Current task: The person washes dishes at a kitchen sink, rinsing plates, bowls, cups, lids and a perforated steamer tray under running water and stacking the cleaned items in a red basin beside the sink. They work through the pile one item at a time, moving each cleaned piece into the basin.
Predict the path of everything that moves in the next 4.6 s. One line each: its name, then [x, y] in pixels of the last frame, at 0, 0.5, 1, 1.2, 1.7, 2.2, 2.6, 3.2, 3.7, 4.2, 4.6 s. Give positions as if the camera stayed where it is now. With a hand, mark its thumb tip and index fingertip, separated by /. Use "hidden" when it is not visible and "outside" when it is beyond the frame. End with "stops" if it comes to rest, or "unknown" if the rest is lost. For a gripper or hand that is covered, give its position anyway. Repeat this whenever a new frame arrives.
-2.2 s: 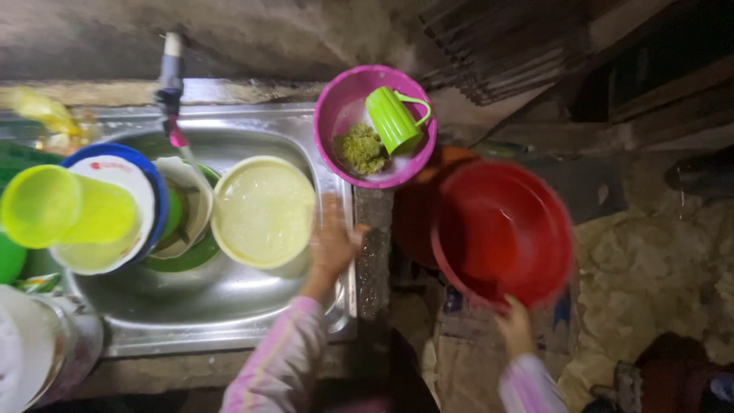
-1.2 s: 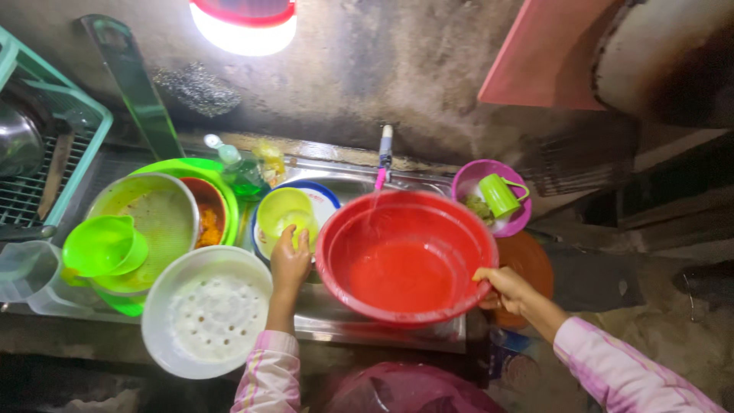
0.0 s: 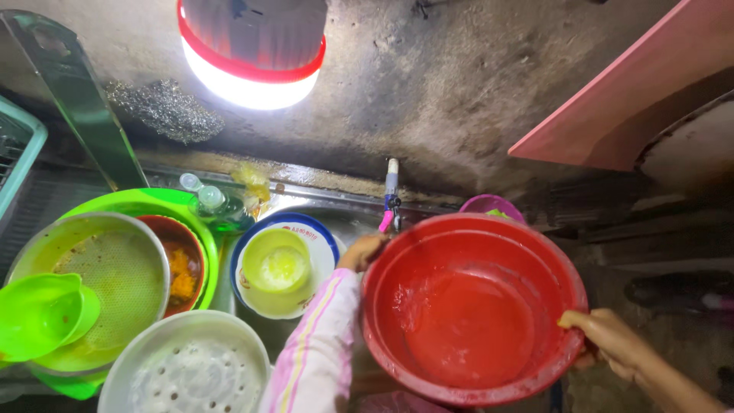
red plastic basin: [474, 307] [394, 283] [369, 286] [377, 287] [446, 299] [518, 235] [477, 277] [440, 253] [421, 276] [373, 257] [377, 258]
left hand: [393, 236]/[398, 235] [316, 278]/[311, 255] [320, 291]/[310, 258] [318, 287]/[307, 259] [333, 286]/[331, 283] [409, 213]/[412, 201] [406, 214]/[420, 201] [352, 275]/[349, 250] [336, 254]/[340, 236] [309, 262]/[302, 245] [317, 268]/[306, 255]
right hand: [562, 318]/[558, 336] [467, 274]/[472, 267] [377, 296]/[363, 285] [419, 351]/[404, 357] [519, 366]/[499, 345] [567, 305]/[508, 295] [527, 332]/[495, 319] [474, 327]/[449, 311] [530, 306]/[511, 295] [432, 254]/[423, 245] [376, 209]/[387, 213]

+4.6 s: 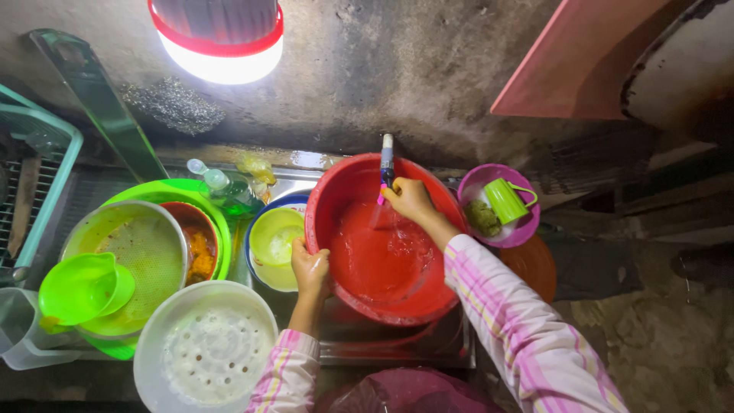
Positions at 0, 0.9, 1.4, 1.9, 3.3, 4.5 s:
red plastic basin: [384, 239] [454, 287] [477, 247] [368, 293] [491, 227] [502, 227]
pink bowl with green mug and scrubber: [499, 205] [499, 205] [499, 205] [499, 205] [476, 358] [489, 351]
left hand: [326, 251]/[315, 239] [374, 260]/[372, 243] [400, 241]/[405, 238] [359, 260]/[361, 250] [435, 244]/[426, 222] [369, 173]/[344, 129]
right hand: [379, 190]/[391, 194] [528, 278]/[522, 276] [523, 286]/[536, 281] [452, 353]/[437, 344] [513, 374]/[515, 367] [379, 162]/[408, 113]

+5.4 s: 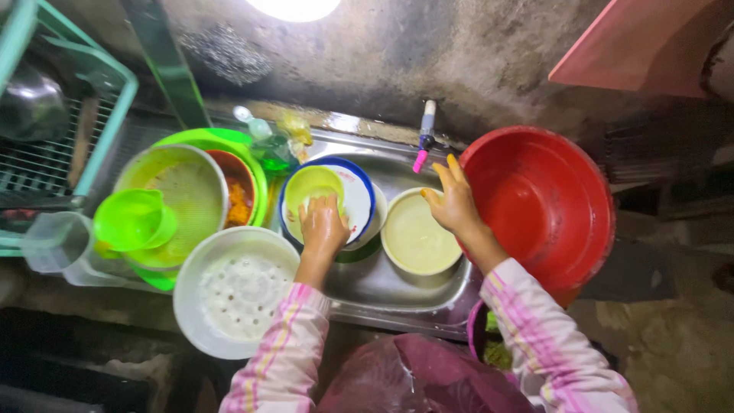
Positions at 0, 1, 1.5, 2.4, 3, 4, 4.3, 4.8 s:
yellow-green plastic cup: [313, 193] [313, 193] [313, 193] [334, 202] [342, 209] [406, 225] [413, 201] [378, 218]
black tap handle: [432, 141] [432, 141] [432, 141] [432, 141] [432, 141] [436, 152] [431, 163] [429, 163]
left hand: [342, 216]/[333, 194] [367, 233]/[363, 209] [366, 265]/[363, 259] [327, 243]/[328, 245] [332, 242]/[330, 245] [404, 241]/[411, 235] [407, 226]/[418, 224] [347, 205]/[347, 187]
right hand: [421, 189]/[435, 158] [470, 271]/[480, 242] [402, 285]/[407, 269] [410, 222]/[411, 222] [424, 230]/[424, 228] [433, 161]/[444, 158] [433, 196]/[440, 181] [404, 205]/[395, 198]

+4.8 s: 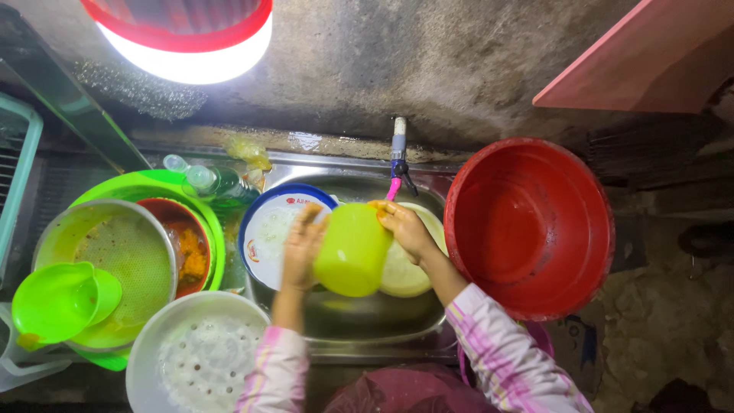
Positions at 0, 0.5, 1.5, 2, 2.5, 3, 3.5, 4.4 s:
yellow-green plastic cup: [353, 249] [406, 242] [397, 245] [384, 259] [402, 268] [405, 247] [387, 245] [386, 226]
left hand: [318, 229]/[317, 207] [384, 262]/[378, 257] [363, 261]/[369, 260] [351, 252]/[364, 256] [348, 252]/[364, 254] [347, 271]/[356, 272] [350, 262]/[361, 264] [345, 218]/[359, 227]
right hand: [381, 219]/[371, 212] [404, 244]/[402, 241] [369, 260]/[381, 243] [418, 246]/[405, 246] [384, 247]/[386, 248] [369, 261]/[372, 254] [384, 241]/[379, 236] [367, 232]/[370, 226]

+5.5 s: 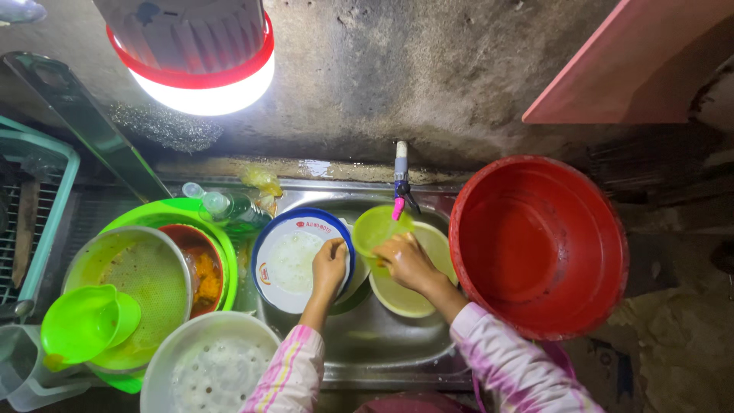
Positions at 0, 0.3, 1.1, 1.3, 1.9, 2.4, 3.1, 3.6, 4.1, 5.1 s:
yellow-green plastic cup: [383, 235] [388, 274] [498, 209] [538, 236] [510, 235] [516, 249] [527, 260] stops
white bowl with red print: [299, 263] [302, 260] [305, 251] [302, 251] [352, 262] [379, 245] [375, 234] [375, 242] [394, 271] [374, 242]
left hand: [344, 245]/[343, 241] [347, 296]/[337, 265] [310, 264]/[312, 245] [281, 246]/[281, 231] [309, 264]/[311, 250] [342, 247]/[341, 237] [349, 247]/[342, 232] [336, 244]/[338, 233] [347, 250]/[357, 259] [337, 238]/[359, 236]
right hand: [384, 258]/[377, 250] [378, 277]/[373, 265] [542, 207]/[537, 208] [543, 227]/[541, 223] [541, 236]/[531, 233] [529, 229]/[555, 227] [426, 264]/[430, 252] [408, 244]/[402, 238] [408, 254]/[403, 246] [384, 257]/[394, 236]

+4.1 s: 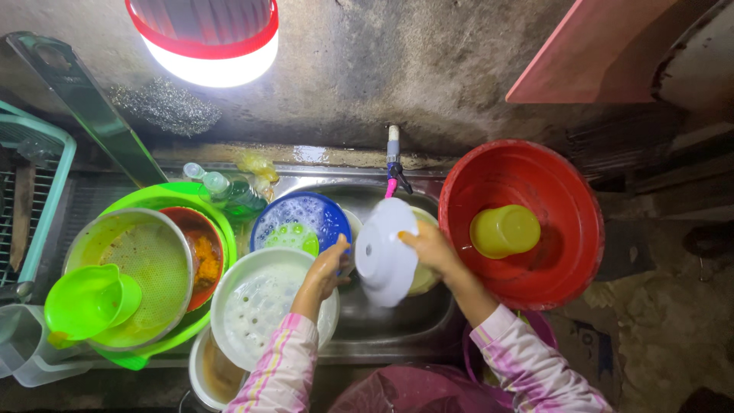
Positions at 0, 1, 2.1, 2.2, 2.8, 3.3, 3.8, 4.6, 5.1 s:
white bowl with red print: [387, 251] [366, 228] [387, 257] [389, 267] [384, 237] [503, 230] [501, 210] [510, 216] [510, 216]
white perforated steamer tray: [273, 310] [273, 310] [273, 310] [273, 310] [273, 310] [273, 310] [273, 310] [273, 310] [291, 251]
left hand: [340, 236]/[350, 245] [330, 223]/[351, 223] [355, 248]/[361, 253] [354, 254]/[349, 252] [345, 261]/[340, 251] [414, 266]/[424, 247] [437, 281]/[451, 261] [342, 275]/[338, 254] [289, 300]/[285, 303]
right hand: [400, 237]/[395, 230] [376, 241]/[386, 222] [409, 255]/[409, 248] [421, 251]/[416, 250] [417, 235]/[411, 236] [551, 249]/[548, 243] [537, 208]/[534, 205] [493, 232]/[498, 227] [418, 234]/[412, 231]

